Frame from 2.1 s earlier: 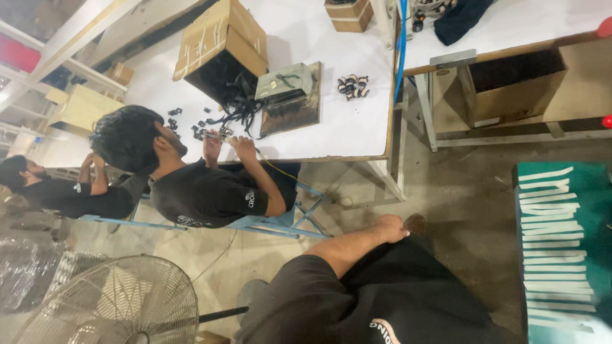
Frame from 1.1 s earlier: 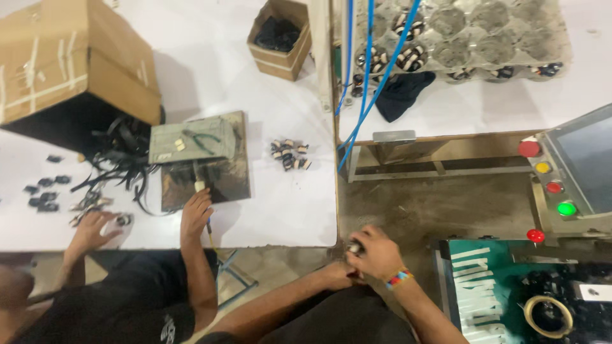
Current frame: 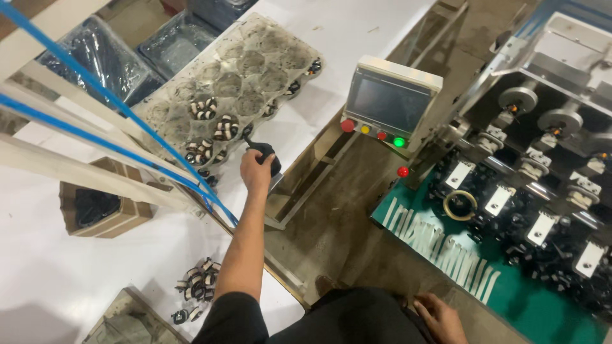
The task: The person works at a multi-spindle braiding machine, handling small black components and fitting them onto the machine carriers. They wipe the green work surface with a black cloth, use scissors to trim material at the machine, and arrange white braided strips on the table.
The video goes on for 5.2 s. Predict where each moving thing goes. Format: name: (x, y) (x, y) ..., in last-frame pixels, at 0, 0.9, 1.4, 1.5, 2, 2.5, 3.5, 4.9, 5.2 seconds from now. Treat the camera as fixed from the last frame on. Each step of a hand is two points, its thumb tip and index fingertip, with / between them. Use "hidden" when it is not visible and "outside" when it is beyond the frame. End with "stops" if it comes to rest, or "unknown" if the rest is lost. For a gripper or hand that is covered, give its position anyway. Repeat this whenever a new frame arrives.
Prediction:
black cloth: (266, 158) (476, 260) outside outside (579, 309) (529, 308) outside (451, 317) (457, 304)
left hand: (274, 156)/(261, 155) (433, 275)/(459, 238) outside outside outside/(604, 297) (497, 244)/(503, 276) (448, 285)/(452, 279) (424, 297)/(417, 273) (462, 293)/(466, 281)
right hand: (415, 302)/(417, 294) (485, 296)/(492, 248) outside outside (587, 331)/(527, 289) outside/(510, 310) outside (460, 306)/(450, 303) (451, 298)/(443, 303)

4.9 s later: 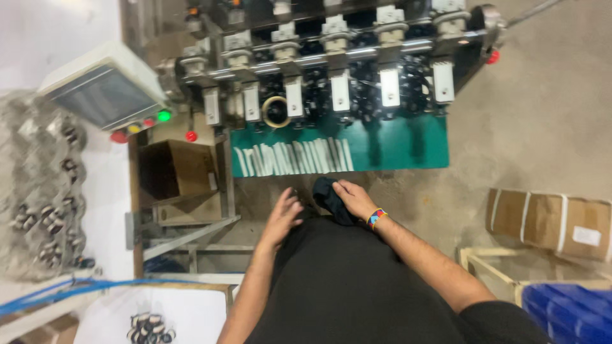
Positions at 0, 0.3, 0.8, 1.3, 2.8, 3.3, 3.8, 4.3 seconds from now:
black cloth: (330, 199) (311, 193) (218, 226) (60, 233) (112, 220) stops
roll of masking tape: (276, 112) (276, 112) (276, 112) (276, 112) (385, 199) (388, 192) (377, 196) (376, 188)
white tape strip: hidden hidden hidden hidden (386, 175) (387, 163) (386, 157) (386, 157)
left hand: (297, 205)/(289, 188) (308, 183)/(306, 170) (194, 202)/(216, 212) (124, 209)/(82, 213) (383, 167)/(376, 159) (382, 152)/(379, 144) (372, 194)/(365, 184) (377, 147)/(375, 141)
right hand: (333, 184)/(333, 185) (317, 187)/(318, 194) (332, 205)/(315, 201) (356, 194)/(353, 182) (390, 190)/(385, 203) (390, 174)/(382, 184) (370, 198)/(374, 198) (376, 179)/(372, 194)

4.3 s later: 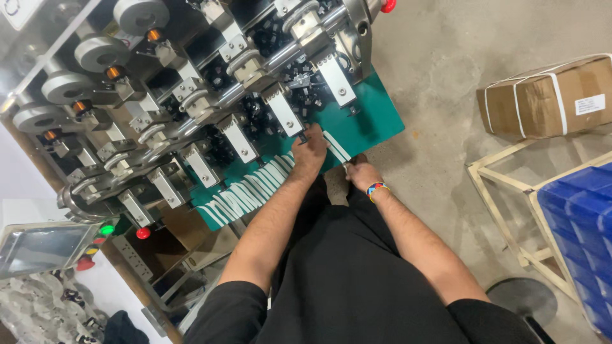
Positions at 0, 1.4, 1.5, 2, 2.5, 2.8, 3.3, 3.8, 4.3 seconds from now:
roll of masking tape: (349, 172) (341, 187) (340, 184) (339, 179) (336, 193) (335, 187) (331, 200) (328, 190) (328, 198)
white tape strip: hidden (328, 169) (326, 164) (321, 154) stops
white tape strip: hidden hidden hidden hidden (323, 176) (319, 163) (316, 157) stops
white tape strip: hidden hidden hidden hidden hidden hidden (323, 187) (310, 162) (310, 162)
left hand: (327, 136)/(320, 131) (318, 159)/(309, 158) (316, 151)/(308, 150) (321, 182)/(307, 163) (316, 166)/(307, 165) (312, 150)/(304, 141) (314, 176)/(307, 175) (304, 162)/(288, 147) (306, 165)/(299, 163)
right hand: (344, 164)/(348, 178) (341, 179)/(337, 189) (340, 173)/(335, 185) (332, 174)/(343, 177) (334, 182)/(330, 192) (327, 168)/(326, 182) (323, 196)/(325, 198) (322, 183)/(329, 191) (326, 186)/(324, 194)

